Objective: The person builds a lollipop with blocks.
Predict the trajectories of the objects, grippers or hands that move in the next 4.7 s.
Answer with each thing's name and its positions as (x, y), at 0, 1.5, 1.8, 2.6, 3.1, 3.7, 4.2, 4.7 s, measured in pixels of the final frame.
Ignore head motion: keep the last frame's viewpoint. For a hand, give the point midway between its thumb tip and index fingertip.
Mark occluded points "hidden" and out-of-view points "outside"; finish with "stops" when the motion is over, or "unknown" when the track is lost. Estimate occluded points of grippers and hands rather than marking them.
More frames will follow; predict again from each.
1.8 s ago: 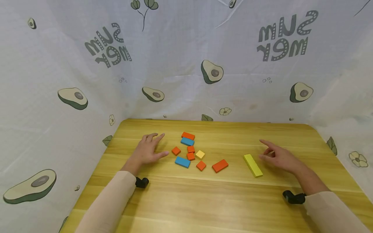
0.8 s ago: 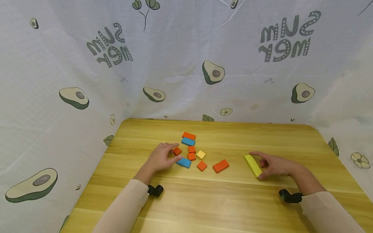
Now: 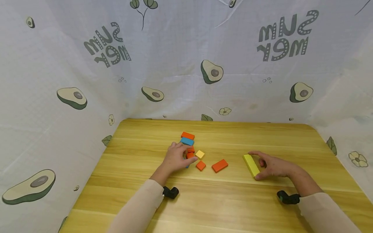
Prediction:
long yellow block: (252, 166) (250, 166) (243, 168) (223, 176) (209, 184) (204, 187) stops
small yellow square block: (200, 155) (199, 153) (199, 153) (200, 153) (200, 152) (200, 153) (198, 158) (199, 168)
left hand: (202, 154) (206, 155) (206, 155) (207, 155) (208, 154) (208, 154) (205, 161) (205, 171)
right hand: (259, 167) (256, 168) (250, 170) (229, 179) (215, 187) (211, 189) stops

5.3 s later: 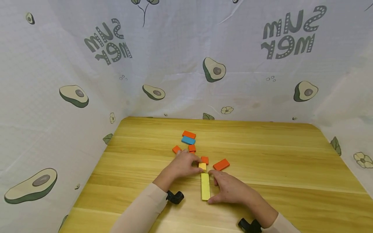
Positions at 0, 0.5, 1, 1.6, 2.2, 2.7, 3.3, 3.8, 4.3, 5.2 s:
orange rectangular block: (221, 165) (221, 165) (221, 165) (221, 165) (221, 165) (220, 166) (220, 164) (216, 162) (210, 164) (208, 163)
left hand: (210, 168) (210, 168) (210, 168) (213, 176) stops
right hand: (215, 189) (214, 188) (214, 188) (220, 185) (232, 165) (232, 167) (232, 166) (228, 164) (222, 166) (220, 164)

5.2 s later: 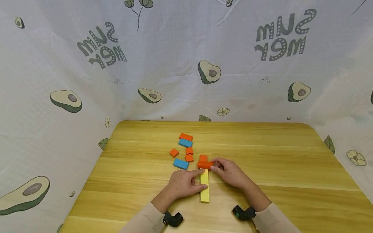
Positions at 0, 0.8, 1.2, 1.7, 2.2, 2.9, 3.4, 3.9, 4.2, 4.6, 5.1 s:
right hand: (217, 166) (217, 166) (217, 167) (217, 167) (217, 167) (220, 159) (212, 156) (209, 157) stops

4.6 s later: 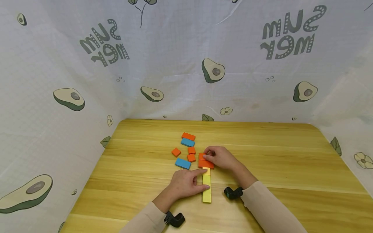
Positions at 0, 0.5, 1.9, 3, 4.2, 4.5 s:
small orange square block: (191, 158) (191, 158) (191, 158) (191, 157) (201, 154) (207, 154)
right hand: (211, 157) (210, 157) (221, 167) stops

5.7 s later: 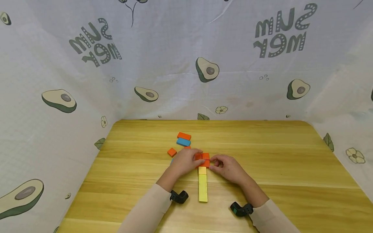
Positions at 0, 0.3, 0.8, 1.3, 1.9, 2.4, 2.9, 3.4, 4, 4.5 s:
blue rectangular block: (177, 162) (177, 162) (177, 162) (177, 162) (177, 162) (178, 163) (180, 163) (184, 163) (189, 159) (190, 155)
left hand: (211, 158) (208, 168) (212, 178) (212, 178) (205, 171) (186, 166) (187, 164) (190, 165) (196, 162) (198, 158)
right hand: (216, 166) (216, 166) (218, 162) (214, 157) stops

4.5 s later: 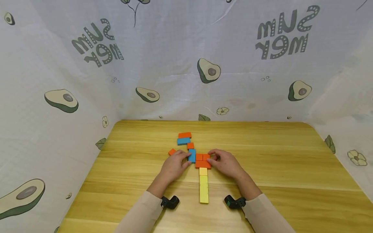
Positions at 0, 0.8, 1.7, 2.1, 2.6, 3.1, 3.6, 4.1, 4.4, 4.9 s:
right hand: (215, 159) (215, 159) (215, 159) (215, 159) (215, 159) (215, 159) (215, 158) (213, 146) (207, 138) (196, 133)

